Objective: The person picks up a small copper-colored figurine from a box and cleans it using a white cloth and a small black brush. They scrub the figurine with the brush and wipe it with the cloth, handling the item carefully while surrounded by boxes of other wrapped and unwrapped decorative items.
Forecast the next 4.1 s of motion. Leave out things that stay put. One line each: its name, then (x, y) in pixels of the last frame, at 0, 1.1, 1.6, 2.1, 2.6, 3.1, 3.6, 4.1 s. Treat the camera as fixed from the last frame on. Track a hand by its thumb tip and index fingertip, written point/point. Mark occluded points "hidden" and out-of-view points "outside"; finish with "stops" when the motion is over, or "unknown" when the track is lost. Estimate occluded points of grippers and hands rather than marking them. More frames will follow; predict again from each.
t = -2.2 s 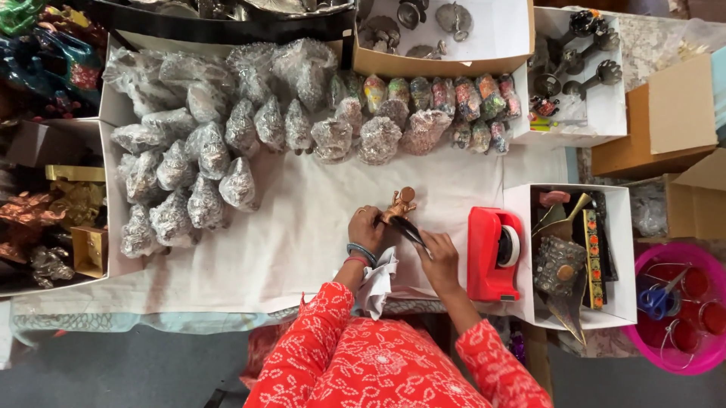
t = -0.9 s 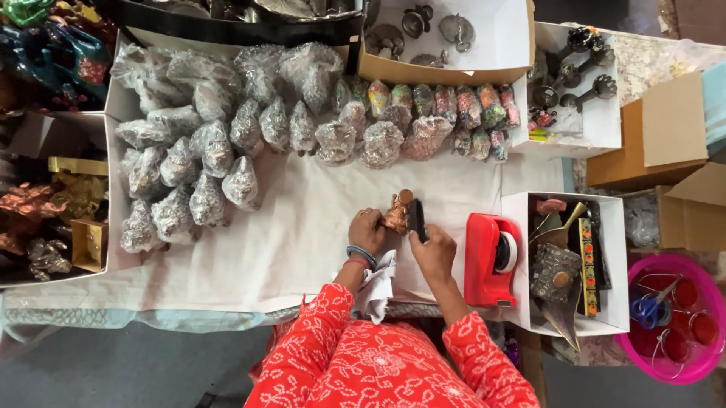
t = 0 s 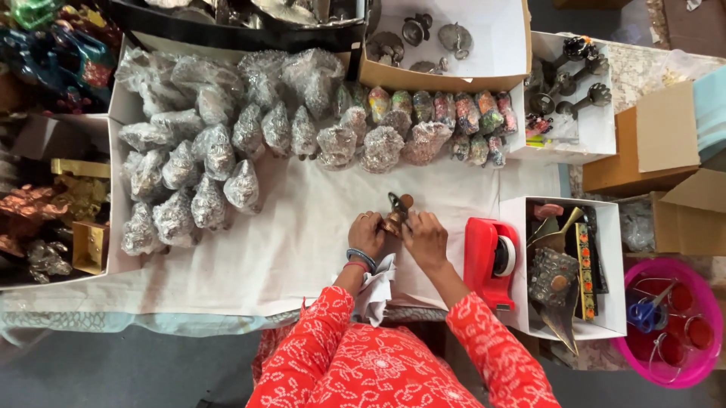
small black brush: (398, 206) (420, 228) (388, 217) (417, 243) (458, 234) (458, 234) (458, 234) (446, 224)
white cloth: (378, 288) (378, 288) (378, 288) (378, 288) (380, 289) (458, 268) (453, 273) (468, 270)
left hand: (381, 229)/(380, 223) (380, 226)/(380, 222) (382, 225)/(379, 223) (380, 227)/(377, 222) (383, 226)/(379, 222) (382, 225)/(380, 223) (414, 246)/(408, 212) (367, 214)/(382, 211)
right hand: (404, 226)/(411, 214) (416, 241)/(425, 242) (395, 230)/(399, 216) (418, 258)/(428, 252) (367, 313)/(374, 282) (448, 285)/(448, 278) (447, 257)/(448, 248) (449, 233)/(457, 226)

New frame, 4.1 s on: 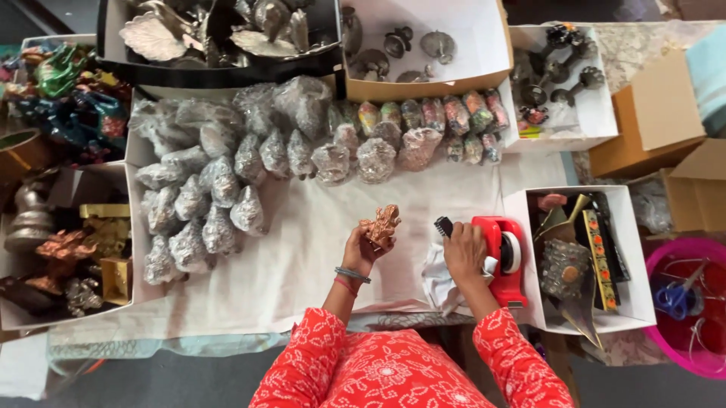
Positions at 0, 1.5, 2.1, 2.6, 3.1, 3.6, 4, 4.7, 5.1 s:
small black brush: (445, 228) (399, 237) (421, 251) (413, 251) (413, 241) (415, 251) (411, 238) (423, 243) (415, 250)
left hand: (365, 226)/(380, 222) (381, 246)/(378, 226) stops
right hand: (449, 237)/(457, 229) (396, 245)/(404, 226) (418, 254)/(427, 238) (413, 252)/(416, 237) (412, 248)/(417, 228) (415, 256)/(419, 236) (415, 232)/(410, 231) (421, 248)/(427, 234) (419, 255)/(422, 239)

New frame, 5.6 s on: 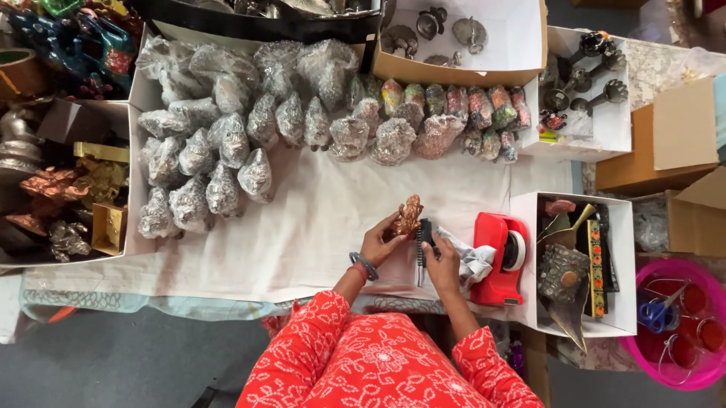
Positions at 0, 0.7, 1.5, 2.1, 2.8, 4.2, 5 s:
small black brush: (425, 241) (418, 227) (440, 251) (425, 250) (427, 235) (421, 243) (426, 252)
right hand: (424, 244)/(432, 231) (418, 245)/(423, 225) (434, 263)/(447, 246) (426, 254)/(434, 242) (426, 233)/(426, 221) (423, 261)/(429, 240) (426, 257)/(435, 245)

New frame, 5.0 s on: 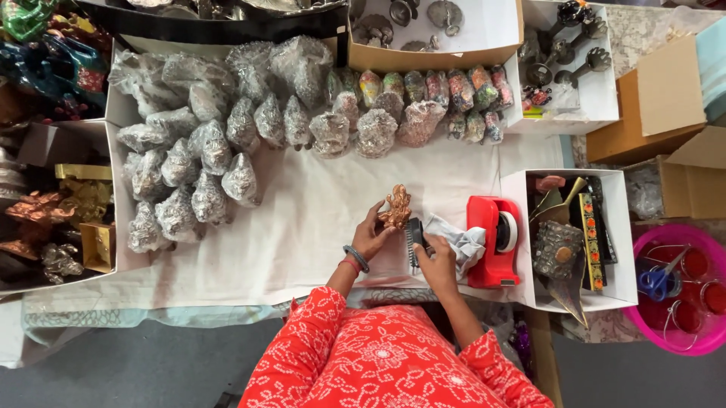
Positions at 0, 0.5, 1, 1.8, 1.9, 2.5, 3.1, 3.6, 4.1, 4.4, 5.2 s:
small copper figurine: (396, 207) (398, 210) (407, 206) (415, 212) (410, 216) (401, 224) (395, 226) (398, 228) (392, 222) stops
small black brush: (415, 240) (419, 242) (408, 215) (402, 220) (407, 233) (428, 234) (416, 224) (406, 215) (413, 237) (410, 217) (410, 220)
left hand: (393, 228)/(383, 199) (392, 230)/(383, 198) (401, 233)/(386, 194) (397, 233)/(392, 197) (388, 235)/(387, 197) (384, 232)/(378, 205) (397, 236)/(369, 202) (398, 240)/(375, 202) (393, 231)/(377, 211) stops
right hand: (416, 245)/(424, 232) (420, 250)/(427, 236) (412, 231)/(417, 213) (403, 237)/(410, 216) (413, 253)/(416, 232) (428, 241)/(432, 229) (418, 236)/(417, 218) (414, 223)/(408, 207) (410, 246)/(419, 231) (408, 229)/(416, 213) (407, 231)/(416, 218)

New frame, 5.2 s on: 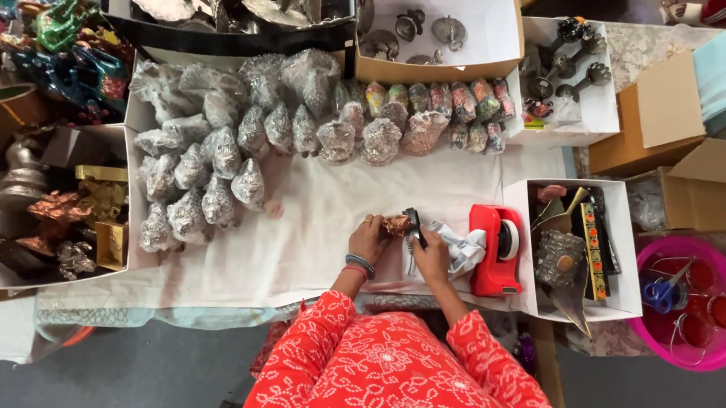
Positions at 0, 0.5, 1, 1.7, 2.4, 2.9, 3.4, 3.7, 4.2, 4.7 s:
small black brush: (414, 227) (416, 221) (422, 234) (413, 229) (402, 222) (388, 226) (391, 222) (420, 209) (428, 221) (409, 208)
left hand: (390, 238)/(382, 221) (386, 234)/(387, 218) (381, 230)/(386, 214) (392, 227)/(397, 210) (389, 229)/(395, 210) (389, 228)/(395, 211) (386, 228)/(391, 218) (385, 227)/(397, 209) stops
right hand: (410, 238)/(420, 225) (412, 231)/(424, 220) (417, 245)/(430, 232) (408, 244)/(422, 223) (418, 235)/(402, 226) (403, 235)/(395, 230) (405, 224)/(396, 224) (427, 223)/(429, 205) (425, 233)/(437, 214) (430, 208)/(411, 201)

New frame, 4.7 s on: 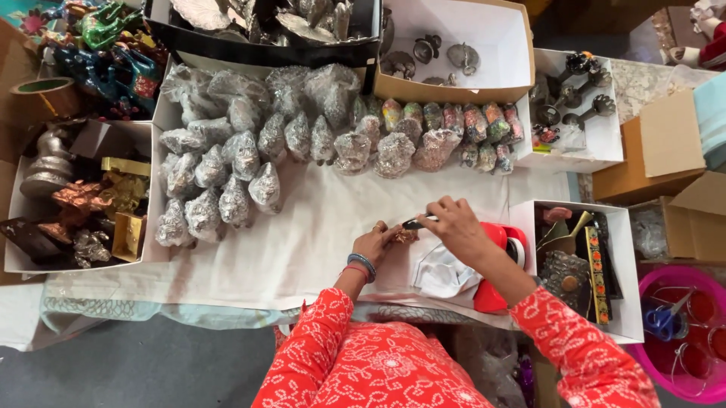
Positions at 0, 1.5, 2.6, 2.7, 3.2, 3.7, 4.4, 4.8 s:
small black brush: (419, 222) (427, 244) (410, 236) (404, 237) (435, 237) (425, 241) (434, 250) (411, 253)
right hand: (439, 223)/(421, 215) (426, 255)/(439, 243) (425, 243)/(413, 231) (416, 245)/(402, 233) (435, 247)/(444, 235) (419, 252)/(432, 241) (433, 261)/(445, 248) (414, 269)/(420, 252)

